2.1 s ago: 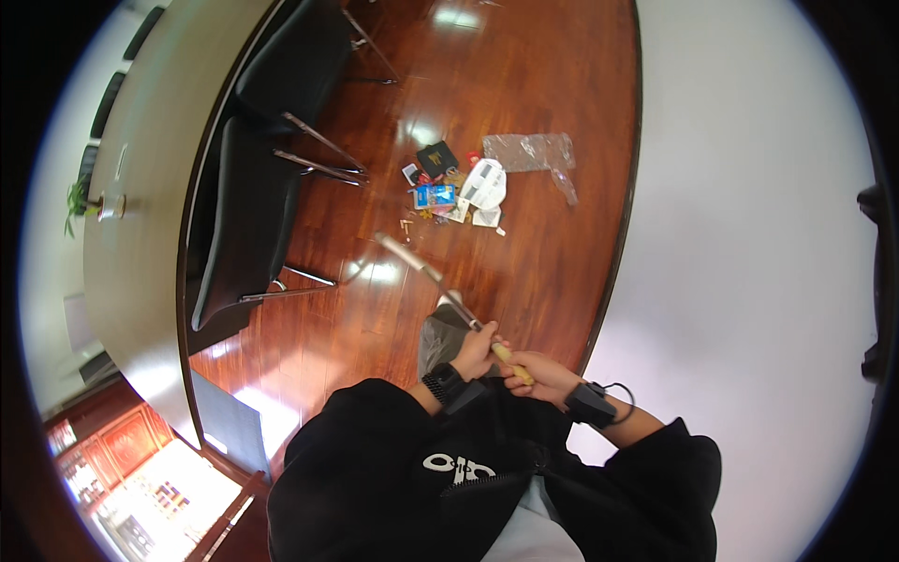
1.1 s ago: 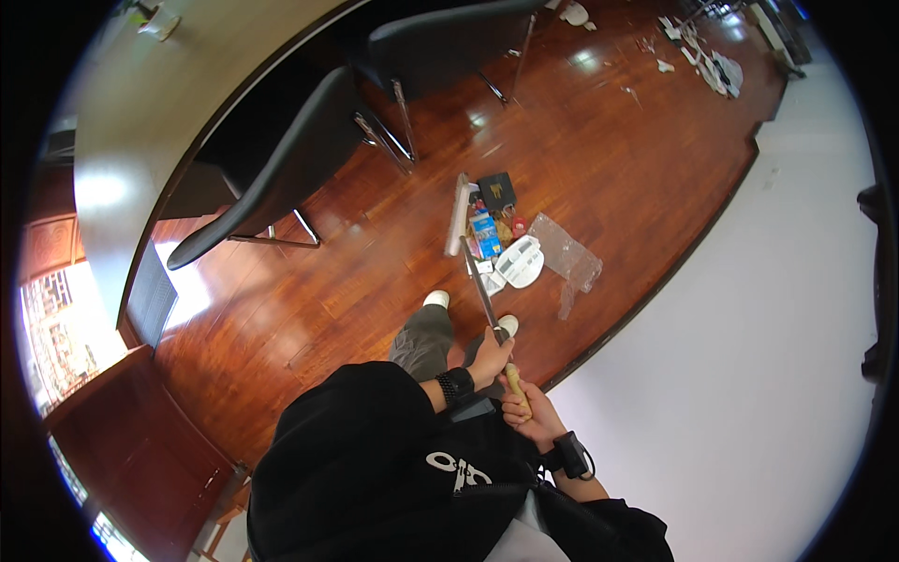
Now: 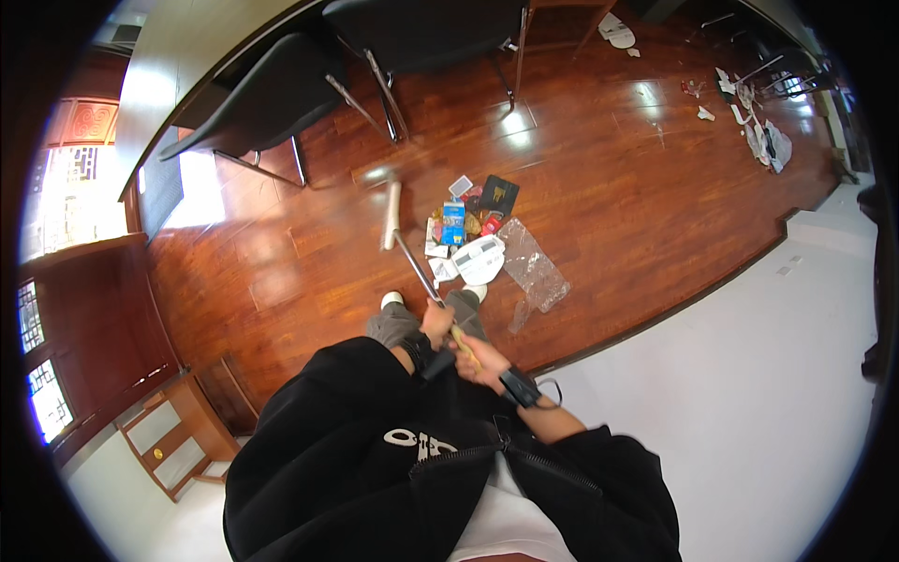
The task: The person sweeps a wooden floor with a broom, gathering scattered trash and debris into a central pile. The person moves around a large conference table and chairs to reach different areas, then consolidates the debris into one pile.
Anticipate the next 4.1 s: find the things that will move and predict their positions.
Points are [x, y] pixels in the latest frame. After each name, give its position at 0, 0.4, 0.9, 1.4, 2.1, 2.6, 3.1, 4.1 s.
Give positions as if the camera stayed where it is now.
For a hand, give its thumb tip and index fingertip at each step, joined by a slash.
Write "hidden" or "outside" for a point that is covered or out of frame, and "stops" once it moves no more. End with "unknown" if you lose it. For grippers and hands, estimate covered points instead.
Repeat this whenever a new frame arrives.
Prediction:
broom with metal pole and yellow grip: [420, 274] [447, 301] [459, 320] [527, 355] [555, 342] [647, 254] [669, 200] [653, 113]
left hand: [455, 311]/[449, 307] [489, 332]/[486, 332] [476, 356]/[477, 350] [528, 378]/[523, 380] [549, 354]/[544, 363] [639, 278]/[634, 278] [672, 231]/[669, 232] [667, 150]/[648, 146]
right hand: [464, 337]/[456, 349] [490, 361]/[485, 367] [460, 398]/[458, 402] [514, 384]/[508, 390] [539, 376]/[543, 382] [659, 307]/[657, 316] [697, 249]/[703, 255] [705, 150]/[705, 151]

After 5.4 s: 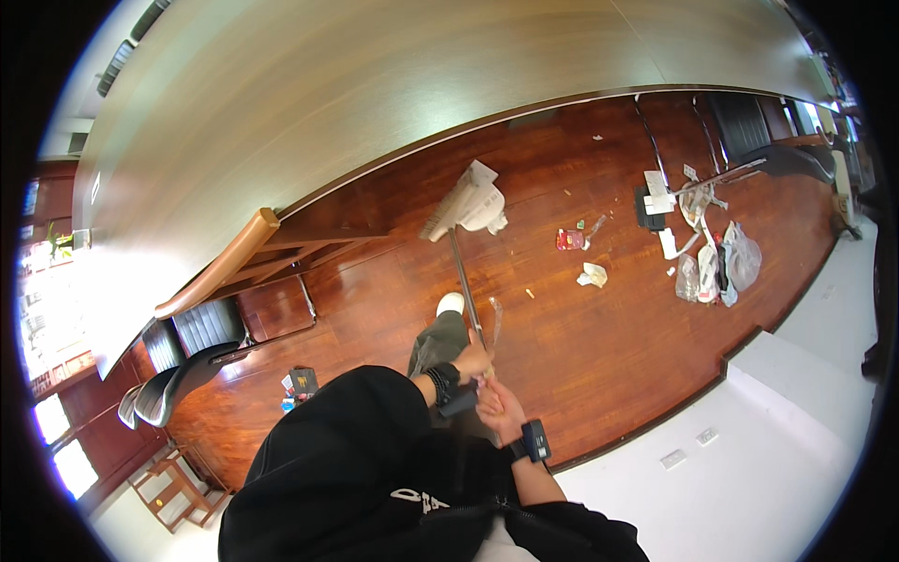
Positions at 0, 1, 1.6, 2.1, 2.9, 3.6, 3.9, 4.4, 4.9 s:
broom with metal pole and yellow grip: [465, 288] [448, 171] [454, 141] [479, 271] [522, 315] [460, 345] [462, 359] [494, 319] [428, 308]
white printed paper sheets: [478, 200] [558, 266] stops
clear plastic strip: [496, 315] [496, 315] [496, 315] [496, 315] [496, 315] [496, 315] [496, 315] [496, 315] [512, 282]
left hand: [492, 352]/[467, 334] [452, 215]/[448, 223] [448, 181]/[443, 190] [475, 354]/[469, 363] [524, 375]/[520, 384] [485, 388]/[482, 395] [493, 408]/[490, 413] [495, 360]/[492, 366] [397, 368]/[403, 374]
right hand: [493, 377]/[488, 383] [448, 242]/[450, 255] [447, 201]/[439, 212] [474, 384]/[469, 395] [532, 404]/[528, 414] [490, 424]/[486, 433] [497, 437]/[492, 439] [511, 408]/[492, 418] [533, 276]/[527, 280]

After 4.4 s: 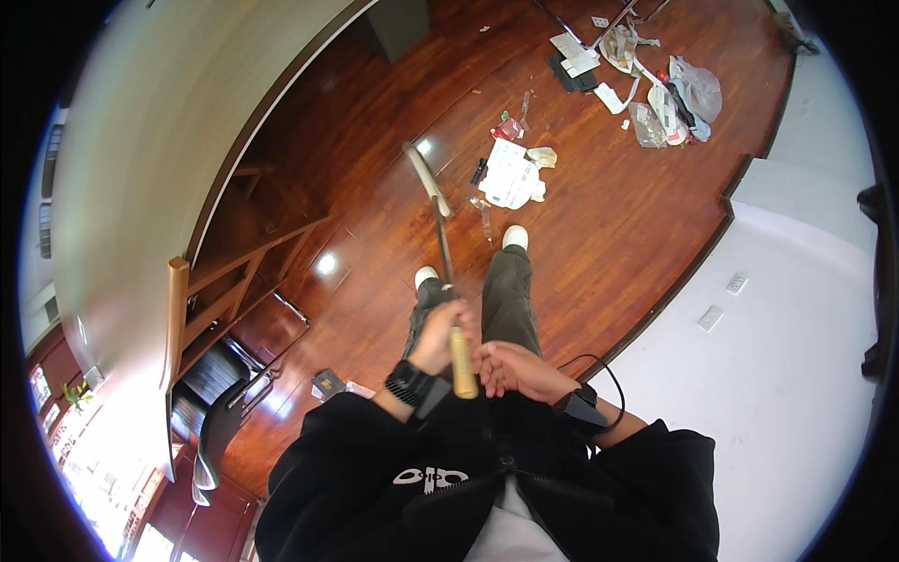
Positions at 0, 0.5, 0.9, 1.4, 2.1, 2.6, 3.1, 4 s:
broom with metal pole and yellow grip: [447, 264] [381, 282] [391, 280] [408, 273] [458, 301] [508, 299] [557, 282] [581, 209]
small black gadget: [479, 171] [479, 171] [486, 178] [502, 195] [513, 339] [578, 345] [602, 362] [688, 238]
white printed paper sheets: [511, 174] [511, 174] [511, 174] [511, 174] [511, 174] [511, 174] [538, 175] [565, 153]
red packet: [507, 129] [507, 129] [507, 129] [507, 129] [507, 129] [507, 129] [509, 151] [507, 138]
crumpled beige wrapper: [542, 157] [542, 157] [542, 157] [542, 157] [542, 157] [542, 157] [568, 157] [580, 138]
left hand: [464, 303]/[464, 310] [363, 353]/[376, 354] [391, 370]/[393, 391] [409, 336]/[421, 336] [485, 307]/[475, 304] [558, 299]/[539, 301] [594, 301]/[590, 294] [619, 239]/[585, 238]
right hand: [491, 348]/[479, 362] [494, 196]/[491, 202] [470, 193]/[481, 200] [487, 223]/[487, 218] [506, 352]/[510, 352] [573, 339]/[567, 338] [593, 345]/[591, 342] [649, 262]/[643, 262]

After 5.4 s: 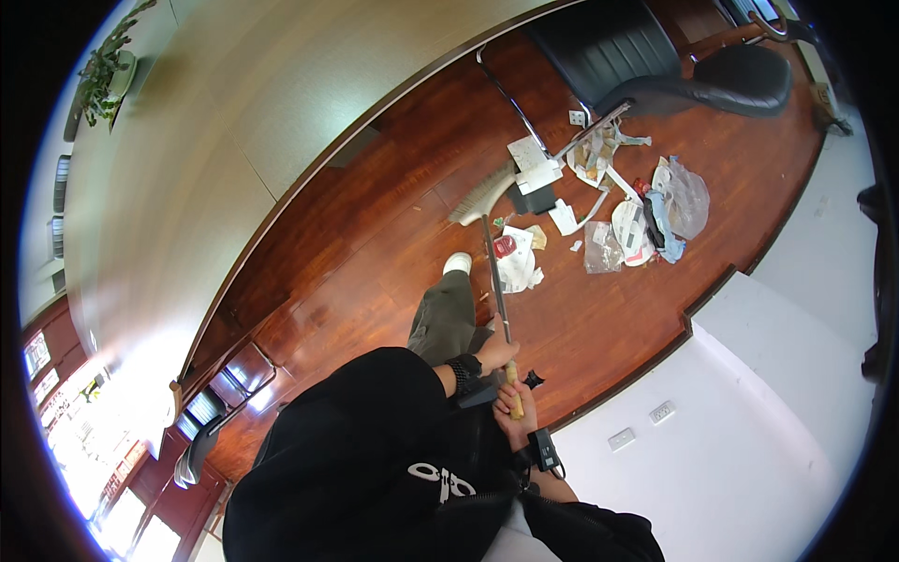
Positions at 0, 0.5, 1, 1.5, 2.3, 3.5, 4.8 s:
broom with metal pole and yellow grip: [497, 288] [427, 271] [508, 271] [577, 277] [522, 332] [617, 329] [636, 236]
small black gadget: [532, 381] [484, 324] [569, 320] [623, 344] [579, 349] [662, 351] [661, 315]
white printed paper sheets: [518, 261] [518, 261] [518, 261] [518, 261] [518, 261] [577, 243] [583, 249]
red packet: [504, 246] [504, 246] [504, 246] [504, 246] [504, 246] [565, 227] [575, 222]
flat black packet: [531, 198] [531, 198] [531, 198] [575, 222] [596, 282] [625, 280] [667, 231]
white paper slips: [534, 164] [534, 164] [534, 164] [585, 198] [619, 282] [632, 266] [668, 215]
crumpled stained white bag: [594, 155] [594, 155] [594, 155] [594, 155] [594, 155] [594, 155] [614, 194]
left hand: [515, 345]/[494, 316] [459, 306]/[443, 293] [538, 301]/[509, 286] [595, 317]/[567, 297] [552, 333]/[542, 327] [648, 345]/[642, 344] [643, 295]/[623, 267]
right hand: [516, 380]/[513, 388] [465, 335]/[457, 332] [553, 331]/[547, 320] [610, 347]/[602, 340] [562, 359]/[565, 363] [647, 361]/[648, 363] [650, 308]/[646, 310]

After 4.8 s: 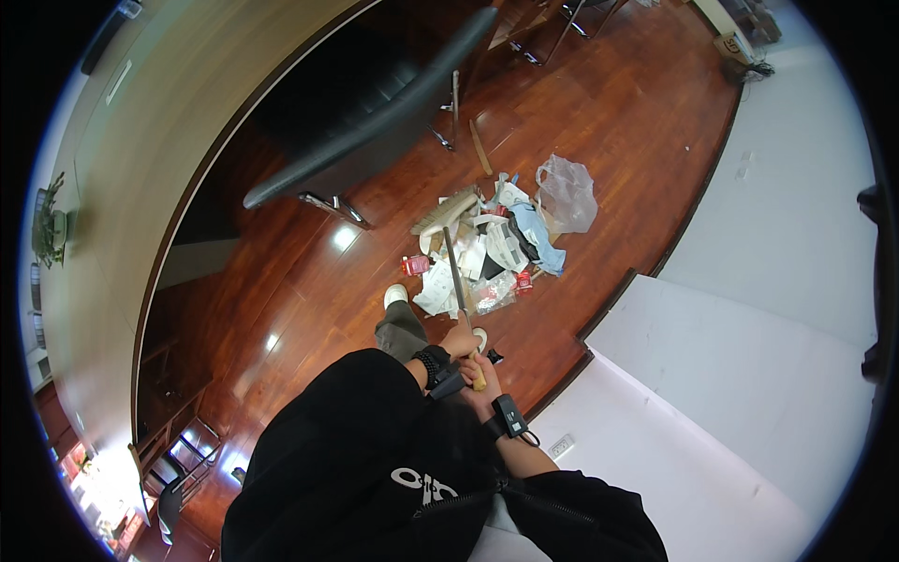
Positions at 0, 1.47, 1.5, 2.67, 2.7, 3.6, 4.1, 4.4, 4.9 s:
broom with metal pole and yellow grip: [455, 278] [425, 293] [430, 295] [355, 443] [358, 446] [252, 484] [228, 489] [225, 494] [174, 476]
small black gadget: [494, 358] [460, 342] [463, 344] [376, 465] [378, 465] [243, 476] [229, 485] [188, 450] [152, 424]
left hand: [479, 338]/[458, 311] [452, 336]/[452, 333] [451, 337]/[451, 337] [388, 444]/[392, 439] [385, 448]/[389, 441] [261, 483]/[262, 481] [237, 493]/[237, 491] [232, 497]/[233, 496] [172, 478]/[172, 473]
right hand: [477, 354]/[475, 356] [447, 351]/[445, 357] [447, 353]/[445, 358] [384, 473]/[386, 478] [382, 473]/[384, 477] [249, 481]/[255, 485] [233, 490]/[240, 493] [186, 453]/[184, 447] [139, 414]/[148, 419]

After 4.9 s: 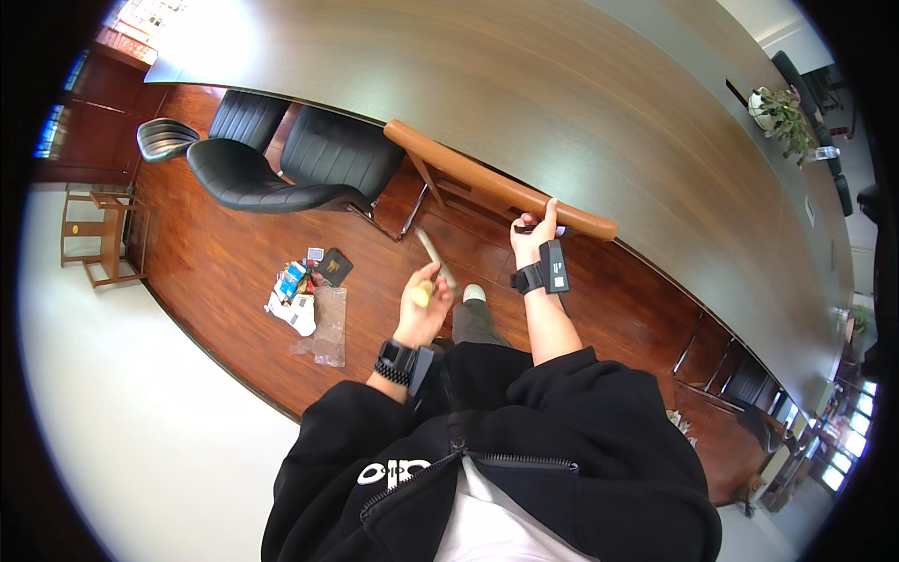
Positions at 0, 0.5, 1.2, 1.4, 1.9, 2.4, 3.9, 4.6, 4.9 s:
broom with metal pole and yellow grip: [433, 275] [445, 202] [451, 244] [468, 277] [485, 313] [458, 259] [441, 282] [421, 307] [378, 336]
wooden chair with curved top rail: [492, 190] [494, 201] [501, 234] [520, 258] [567, 306] [577, 314] [584, 296] [569, 304] [566, 304]
small black gadget: [541, 229] [542, 237] [550, 281] [568, 319] [617, 381] hidden [623, 362] [615, 385] [596, 373]
left hand: [426, 271]/[434, 267] [446, 188]/[451, 187] [457, 230]/[469, 227] [481, 270]/[491, 263] [500, 334]/[501, 325] [465, 292]/[466, 280] [433, 321]/[428, 306] [402, 339]/[405, 320] [358, 371]/[360, 353]
right hand: [559, 200]/[542, 213] [567, 216]/[550, 214] [571, 264]/[558, 259] [585, 301]/[575, 294] [636, 366]/[624, 362] [646, 391]/[635, 388] [656, 354]/[637, 341] [648, 384]/[634, 365] [633, 370]/[618, 352]

